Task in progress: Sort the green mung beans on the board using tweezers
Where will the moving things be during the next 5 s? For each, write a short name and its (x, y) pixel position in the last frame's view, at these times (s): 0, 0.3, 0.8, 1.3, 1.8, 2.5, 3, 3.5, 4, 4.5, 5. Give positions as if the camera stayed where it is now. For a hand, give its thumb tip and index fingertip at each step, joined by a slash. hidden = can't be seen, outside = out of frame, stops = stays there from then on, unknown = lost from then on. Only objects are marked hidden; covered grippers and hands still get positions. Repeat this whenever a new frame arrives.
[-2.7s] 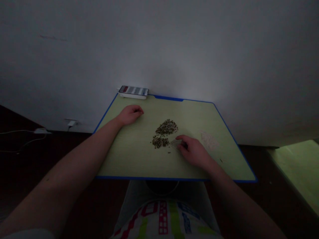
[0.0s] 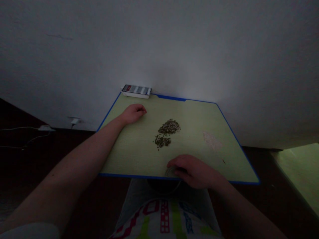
thin translucent sorting tool: (170, 171) (175, 153) (177, 140) (172, 141) (169, 144) (167, 150) (173, 151) (184, 157) (182, 155) (179, 159) (181, 157)
right hand: (177, 173)/(167, 168) (184, 155)/(175, 149) (183, 139)/(178, 139) (179, 143)/(172, 142) (177, 146)/(169, 145) (176, 153)/(167, 151) (182, 155)/(173, 152) (196, 164)/(186, 157) (193, 160)/(183, 155) (191, 165)/(180, 159) (194, 163)/(183, 158)

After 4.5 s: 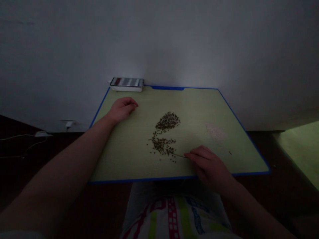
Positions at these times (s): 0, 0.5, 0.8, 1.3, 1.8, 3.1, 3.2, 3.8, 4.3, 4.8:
thin translucent sorting tool: (181, 156) (184, 154) (181, 157) (182, 152) (181, 150) (181, 157) (181, 157) (180, 155) stops
right hand: (196, 162)/(183, 156) (198, 160)/(185, 156) (197, 162)/(182, 157) (195, 158)/(184, 152) (193, 155)/(184, 150) (194, 161)/(183, 158) (193, 162)/(182, 159) (192, 160)/(182, 156) (191, 158)/(181, 153) (191, 158)/(181, 155)

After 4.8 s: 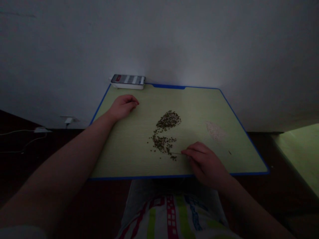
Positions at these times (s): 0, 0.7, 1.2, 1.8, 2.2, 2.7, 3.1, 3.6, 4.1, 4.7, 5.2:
thin translucent sorting tool: (179, 153) (178, 156) (177, 157) (178, 150) (176, 150) (176, 153) (176, 156) (174, 156) (175, 153) (181, 147) (182, 145)
right hand: (191, 157)/(181, 154) (190, 161)/(180, 157) (188, 161)/(178, 158) (189, 155)/(179, 151) (188, 156)/(178, 151) (187, 157)/(177, 154) (186, 161)/(176, 157) (185, 161)/(175, 157) (187, 158)/(177, 153) (191, 154)/(182, 149) (190, 152)/(182, 146)

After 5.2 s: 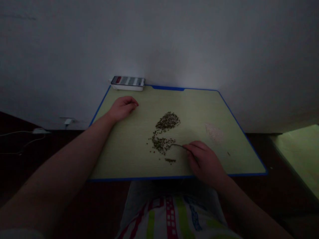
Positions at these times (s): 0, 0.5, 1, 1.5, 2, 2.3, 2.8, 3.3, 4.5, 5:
thin translucent sorting tool: (181, 146) (184, 144) (185, 142) (181, 145) (188, 140) (183, 143) (187, 138) (183, 139) (185, 132) (197, 126)
right hand: (189, 153)/(181, 147) (191, 150)/(183, 146) (191, 148)/(184, 144) (189, 151)/(181, 147) (195, 146)/(188, 143) (190, 148)/(182, 145) (193, 144)/(186, 140) (190, 145)/(182, 142) (191, 138)/(185, 135) (200, 132)/(197, 130)

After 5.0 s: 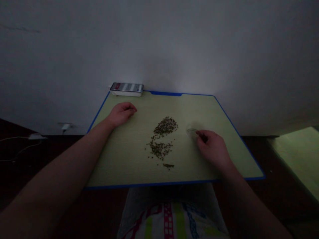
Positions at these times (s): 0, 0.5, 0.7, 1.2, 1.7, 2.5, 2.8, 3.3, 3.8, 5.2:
thin translucent sorting tool: (194, 131) (203, 114) (193, 122) (208, 116) (210, 126) (206, 137) (212, 133) (183, 135) (177, 132) (177, 143)
left hand: (134, 112)/(136, 112) (134, 112)/(135, 111) (133, 110)/(133, 109) (128, 106)/(127, 105) unknown
right hand: (198, 137)/(195, 135) (208, 114)/(204, 114) (202, 120)/(193, 121) (216, 121)/(207, 119) (217, 129)/(208, 126) (212, 136)/(209, 139) (218, 132)/(212, 133) (190, 139)/(181, 134) (183, 134)/(176, 132) (183, 145)/(176, 144)

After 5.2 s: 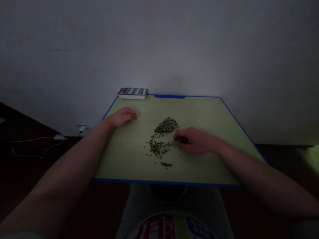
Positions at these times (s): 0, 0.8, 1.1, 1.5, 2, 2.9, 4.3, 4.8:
thin translucent sorting tool: (176, 142) (179, 140) (180, 145) (177, 142) (184, 142) (175, 133) (175, 139) (175, 140)
right hand: (182, 144)/(175, 143) (184, 139)/(180, 145) (184, 146)/(185, 154) (186, 151)/(186, 161) (195, 147)/(190, 158) (179, 133)/(171, 132) (180, 139)/(172, 139) (181, 140)/(173, 140)

